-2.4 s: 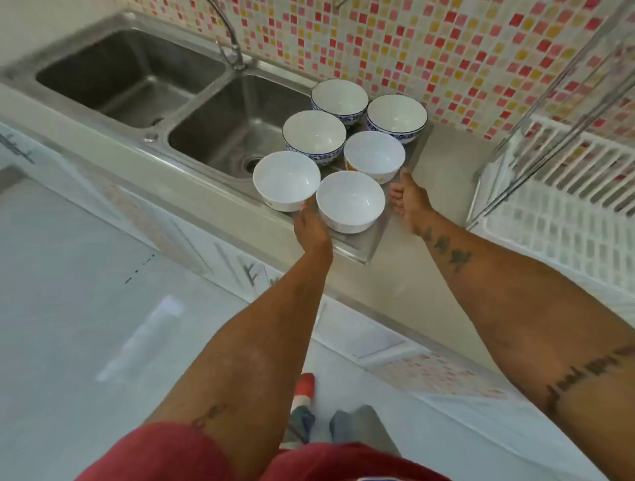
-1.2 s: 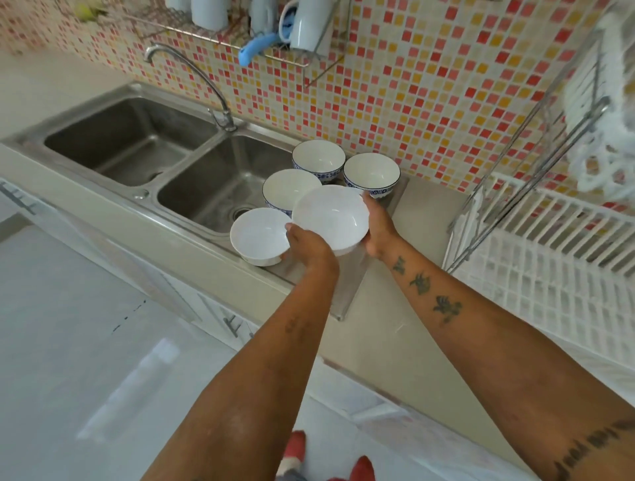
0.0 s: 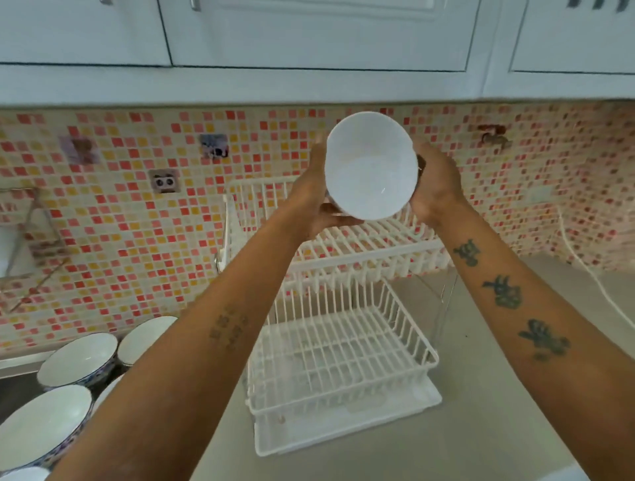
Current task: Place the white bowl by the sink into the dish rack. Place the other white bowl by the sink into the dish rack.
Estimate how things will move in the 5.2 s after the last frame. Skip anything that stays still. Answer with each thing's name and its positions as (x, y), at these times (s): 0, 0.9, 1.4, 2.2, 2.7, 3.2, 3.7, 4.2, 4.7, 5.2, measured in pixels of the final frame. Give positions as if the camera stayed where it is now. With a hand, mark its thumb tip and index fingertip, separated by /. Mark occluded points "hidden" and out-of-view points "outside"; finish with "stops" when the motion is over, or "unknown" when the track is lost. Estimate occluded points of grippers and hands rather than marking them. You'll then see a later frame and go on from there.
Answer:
white bowl with cartoon faces: (371, 166) (400, 227) (385, 235) stops
white bowl with orange print: (22, 475) (22, 475) (22, 475) (22, 475) outside outside outside (254, 171) (374, 173) (388, 210)
left hand: (324, 140)/(353, 163) (390, 249)/(378, 213) (384, 206)/(360, 189) outside outside outside outside (214, 146)/(251, 165) (380, 151)/(350, 159) (403, 230)/(378, 196)
right hand: (408, 146)/(394, 150) (393, 205)/(394, 211) (378, 186)/(385, 174) outside (35, 470)/(33, 480) (46, 475)/(30, 480) (37, 325)/(17, 328) (295, 143)/(285, 149) (422, 144)/(405, 159) (395, 183)/(400, 188)

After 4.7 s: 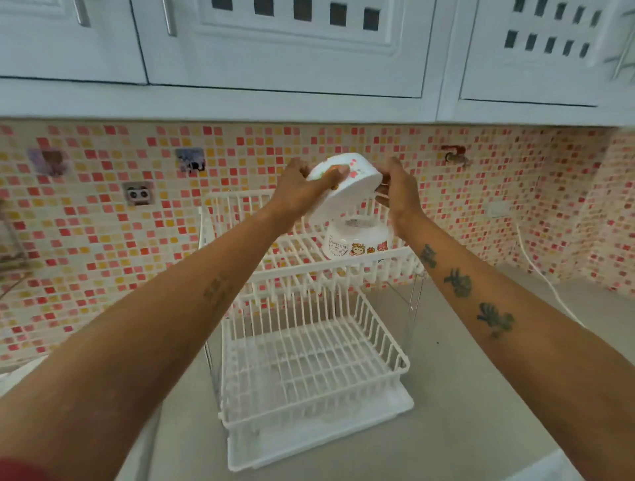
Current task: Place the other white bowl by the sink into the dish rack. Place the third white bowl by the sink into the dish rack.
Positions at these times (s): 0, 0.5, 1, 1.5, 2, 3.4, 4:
white bowl with orange print: (342, 186) (360, 221) (359, 229) (353, 237) stops
white bowl with green cartoon print: (12, 442) (12, 442) (12, 442) (12, 442) (12, 442) (61, 351) (136, 188)
left hand: (345, 166)/(319, 174) (370, 240)/(347, 208) (370, 240)/(348, 206) (87, 186)/(97, 198) outside (55, 375)/(54, 376) (97, 183)/(154, 186)
right hand: (384, 160)/(368, 174) (363, 197)/(368, 201) (369, 204)/(377, 205) (200, 171)/(191, 177) (5, 334)/(18, 349) (106, 334)/(92, 317) (195, 179)/(172, 148)

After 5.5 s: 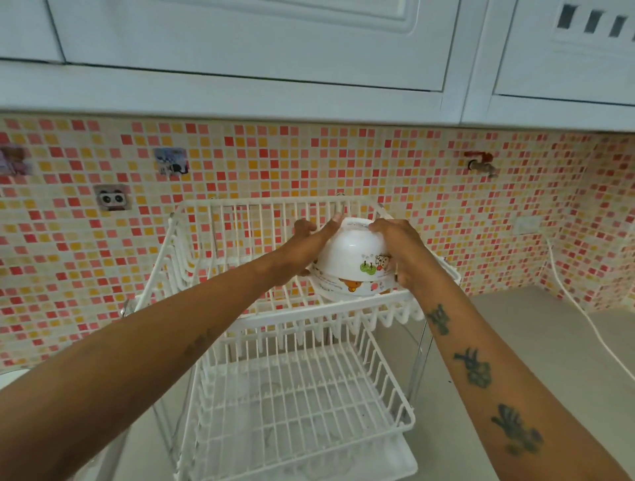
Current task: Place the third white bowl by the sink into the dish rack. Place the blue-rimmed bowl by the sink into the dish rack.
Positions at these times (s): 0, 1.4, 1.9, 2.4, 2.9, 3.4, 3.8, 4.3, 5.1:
white bowl with green cartoon print: (355, 252) hidden hidden hidden hidden (331, 251) stops
blue-rimmed floral bowl: outside outside outside outside outside (37, 249) (187, 199) (249, 229) (259, 272)
left hand: (339, 216)/(320, 225) outside outside outside outside outside (83, 154)/(152, 191) (231, 205)/(205, 218) (246, 292)/(240, 238)
right hand: (372, 223)/(373, 226) outside outside outside outside (72, 230)/(26, 191) (208, 158)/(188, 156) (251, 184)/(251, 225) (262, 241)/(264, 251)

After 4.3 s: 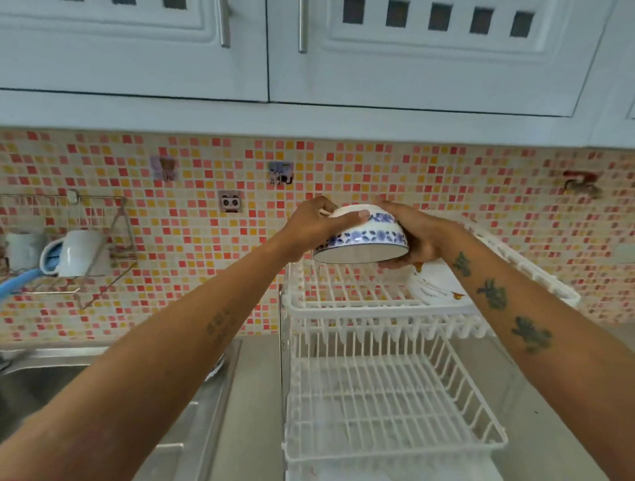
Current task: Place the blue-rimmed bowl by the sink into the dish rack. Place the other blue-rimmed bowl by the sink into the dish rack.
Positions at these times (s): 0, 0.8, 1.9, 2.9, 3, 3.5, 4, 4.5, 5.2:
blue-rimmed floral bowl: (360, 236) (359, 276) (362, 283) stops
blue-rimmed banded bowl: (215, 367) (215, 367) (215, 367) (200, 356) (200, 356) (191, 322) (167, 233) (296, 211) (363, 239)
left hand: (367, 214)/(339, 224) (366, 290)/(356, 243) (133, 303)/(138, 315) (187, 364)/(186, 370) (186, 368)/(186, 367) (159, 317)/(184, 321) (135, 222)/(197, 236) (260, 178)/(295, 201) (380, 252)/(337, 203)
right hand: (373, 197)/(364, 232) (371, 247)/(367, 257) (124, 266)/(124, 277) (209, 364)/(227, 352) (209, 365)/(224, 352) (215, 327)/(221, 308) (223, 228)/(204, 188) (360, 154)/(331, 182) (368, 208)/(371, 209)

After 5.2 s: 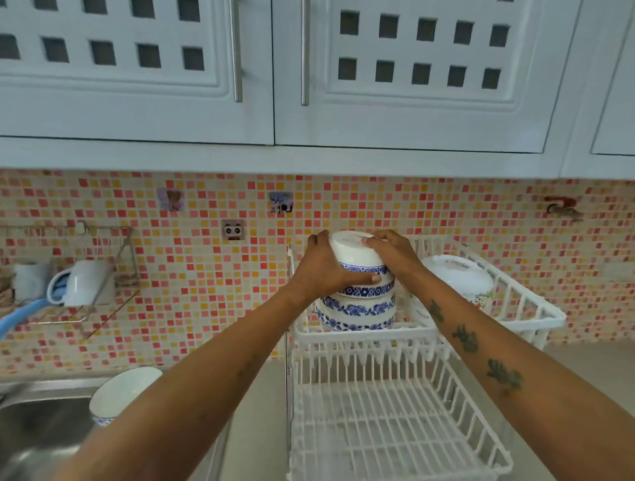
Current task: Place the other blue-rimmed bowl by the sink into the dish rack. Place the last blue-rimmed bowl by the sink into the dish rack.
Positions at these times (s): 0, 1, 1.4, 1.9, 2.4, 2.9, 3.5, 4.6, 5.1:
blue-rimmed banded bowl: (359, 266) (357, 292) (359, 292) (357, 300) stops
blue-rimmed floral bowl: (121, 394) (121, 394) (121, 394) (121, 394) (121, 394) (119, 394) (127, 381) (279, 236) (348, 226)
left hand: (376, 278)/(334, 232) (376, 278)/(334, 252) (353, 248)/(328, 246) (213, 271)/(223, 282) (36, 379)/(50, 404) (88, 399)/(88, 411) (103, 406)/(111, 396) (230, 211)/(286, 233) (361, 250)/(318, 214)
right hand: (363, 236)/(366, 236) (363, 257)/(366, 258) (365, 249)/(367, 251) (222, 226)/(215, 237) (128, 335)/(134, 353) (139, 380)/(161, 389) (142, 398)/(160, 374) (313, 229)/(313, 204) (384, 189)/(363, 216)

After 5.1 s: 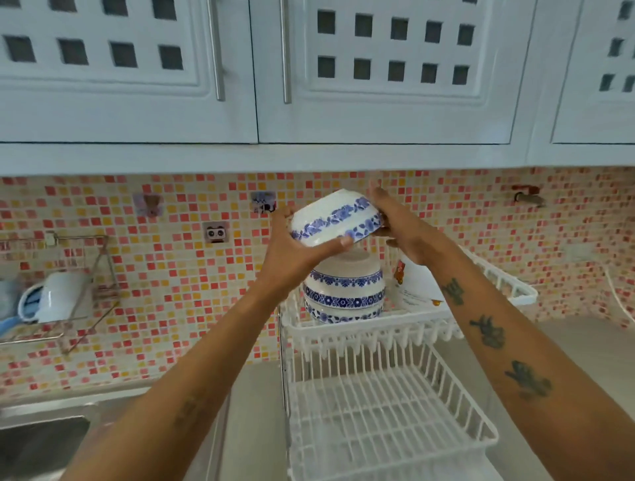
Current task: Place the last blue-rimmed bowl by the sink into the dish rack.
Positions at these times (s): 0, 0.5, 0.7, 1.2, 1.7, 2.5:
blue-rimmed floral bowl: (335, 219) (342, 246) (344, 250) (348, 259) (348, 263) (339, 263)
left hand: (350, 241)/(305, 209) (363, 276)/(323, 227) (363, 280)/(326, 231) (363, 291)/(330, 237) (364, 297)/(329, 239) (329, 289)/(294, 244)
right hand: (368, 182)/(349, 210) (353, 220)/(344, 240) (354, 226)/(346, 244) (360, 239)/(357, 257) (362, 239)/(354, 259) (357, 249)/(371, 238)

